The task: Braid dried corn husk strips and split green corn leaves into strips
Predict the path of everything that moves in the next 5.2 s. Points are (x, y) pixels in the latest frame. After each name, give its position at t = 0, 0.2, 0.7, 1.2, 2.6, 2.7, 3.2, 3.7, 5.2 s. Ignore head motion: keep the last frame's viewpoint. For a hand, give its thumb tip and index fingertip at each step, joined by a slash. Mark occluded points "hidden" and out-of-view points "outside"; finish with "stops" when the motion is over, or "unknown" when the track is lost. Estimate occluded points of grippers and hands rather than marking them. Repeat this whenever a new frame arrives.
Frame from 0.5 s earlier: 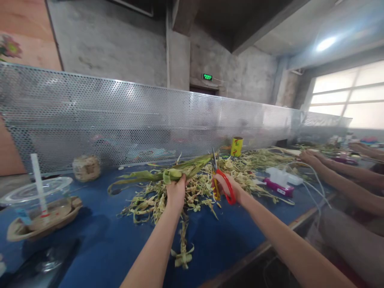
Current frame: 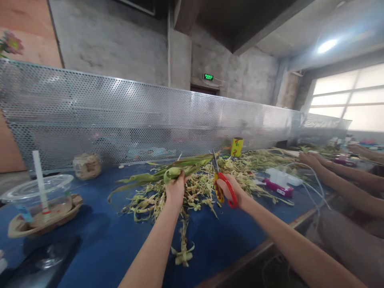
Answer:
green corn husk with stem: (171, 171) (168, 172) (160, 175) (172, 161) (172, 157) (175, 156) (194, 150) (187, 155) (168, 169)
scissors with red and yellow handles: (221, 182) (223, 182) (210, 189) (220, 182) (219, 179) (222, 179) (241, 180) (237, 185) (235, 195)
right hand: (217, 184)/(218, 186) (220, 186)/(221, 188) (202, 188)/(205, 191) (216, 168)/(210, 183) (211, 175)/(217, 182) (212, 171)/(213, 181) (230, 167)/(235, 180) (234, 186)/(243, 189) (182, 186)/(182, 194)

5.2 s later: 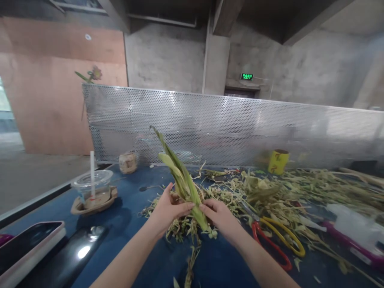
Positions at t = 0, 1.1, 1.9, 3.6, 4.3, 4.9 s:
green corn husk with stem: (185, 182) (196, 187) (224, 184) (228, 174) (195, 186) (193, 193)
broad green outer husk leaf: hidden hidden (191, 190) (330, 184) stops
left hand: (196, 203)/(181, 180) (195, 206)/(181, 184) (191, 206)/(179, 186) (245, 187)/(241, 173) (196, 197)/(180, 182) (200, 199)/(182, 183)

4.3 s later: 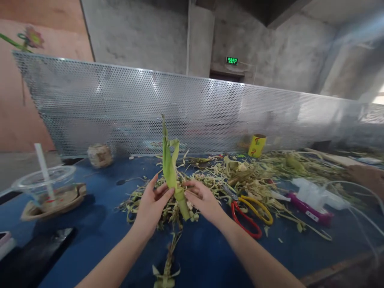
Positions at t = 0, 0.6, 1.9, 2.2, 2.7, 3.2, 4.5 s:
green corn husk with stem: (173, 176) (170, 183) (179, 198) (175, 191) (171, 179) (180, 174) (204, 186)
left hand: (174, 187)/(158, 173) (177, 188)/(159, 174) (181, 193)/(167, 176) (178, 191)/(162, 173) (181, 191)/(157, 172) (194, 198)/(166, 167) (193, 197)/(175, 171)
right hand: (183, 194)/(183, 187) (180, 199)/(179, 198) (185, 204)/(184, 201) (188, 194)/(184, 197) (204, 183)/(203, 170) (180, 191)/(184, 184) (208, 202)/(197, 196)

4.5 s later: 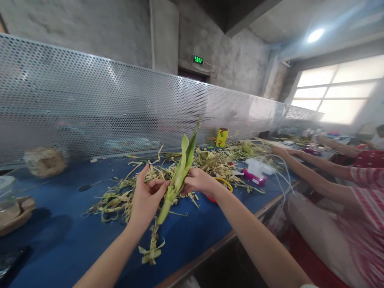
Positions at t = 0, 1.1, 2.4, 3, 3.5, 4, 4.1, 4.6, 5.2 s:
green corn husk with stem: (180, 172) (165, 164) (156, 159) (167, 170) (168, 170) (156, 169) (160, 170) stops
scissors with red and yellow handles: (218, 188) (218, 188) (218, 188) (218, 188) (218, 188) (218, 188) (218, 188) (218, 188) (209, 188)
left hand: (171, 181)/(152, 164) (169, 180)/(143, 168) (185, 171)/(172, 165) (191, 170)/(181, 167) (191, 171)/(181, 166) unknown
right hand: (184, 184)/(175, 181) (180, 175)/(182, 178) (183, 173)/(185, 177) (197, 168)/(200, 176) (196, 170)/(198, 176) (179, 171)/(187, 176) (182, 164)/(187, 171) (184, 161)/(190, 168) (215, 192)/(213, 185)

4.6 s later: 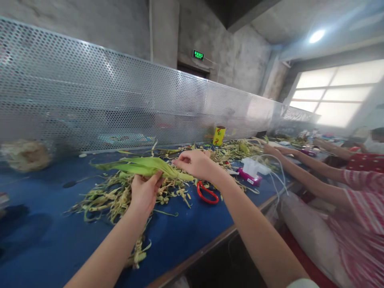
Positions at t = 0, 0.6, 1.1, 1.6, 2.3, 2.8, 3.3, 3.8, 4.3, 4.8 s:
green corn husk with stem: (147, 166) (150, 168) (150, 167) (148, 165) (142, 167) (146, 166) (157, 163) (161, 164) (164, 160) (172, 165)
scissors with red and yellow handles: (206, 190) (203, 187) (206, 187) (217, 163) (231, 157) (202, 192) (197, 188) (200, 186) (202, 185) (201, 179)
left hand: (165, 169)/(155, 167) (162, 169)/(156, 170) (162, 168)/(154, 169) (162, 168)/(152, 169) (154, 168)/(147, 165) (159, 161)/(153, 158) (170, 160)/(166, 158) (176, 161)/(173, 160) (180, 159)/(174, 157) (189, 158)/(183, 154)
right hand: (175, 160)/(182, 167) (208, 191)/(207, 185) (209, 192)/(208, 183) (216, 168)/(216, 157) (223, 154)/(217, 162) (193, 193)/(199, 194) (184, 185)/(189, 189) (190, 177)/(191, 182) (191, 179)/(193, 185) (194, 174)/(194, 180)

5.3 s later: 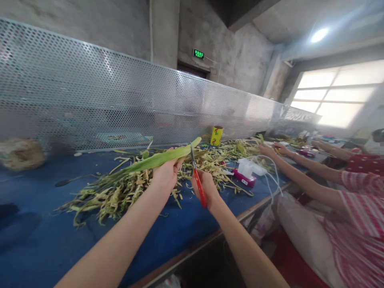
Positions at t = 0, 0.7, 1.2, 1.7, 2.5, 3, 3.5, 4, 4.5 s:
green corn husk with stem: (159, 159) (151, 158) (143, 160) (143, 158) (145, 160) (143, 163) (111, 177) (99, 183) (118, 184)
scissors with red and yellow handles: (197, 178) (195, 179) (187, 181) (187, 182) (188, 182) (187, 181) (172, 183) (153, 187) (159, 187)
left hand: (181, 153)/(171, 144) (167, 155)/(156, 145) (163, 155)/(152, 147) (166, 159)/(156, 147) (168, 156)/(160, 144) (165, 155)/(158, 146) (136, 190)/(128, 160) (117, 175)/(118, 156) (130, 177)/(133, 162)
right hand: (191, 178)/(191, 180) (187, 175)/(185, 181) (176, 176)/(178, 183) (173, 184)/(179, 184) (184, 187)/(182, 186) (183, 183)/(180, 187) (172, 178)/(172, 179) (144, 186)/(144, 181) (147, 195)/(144, 184)

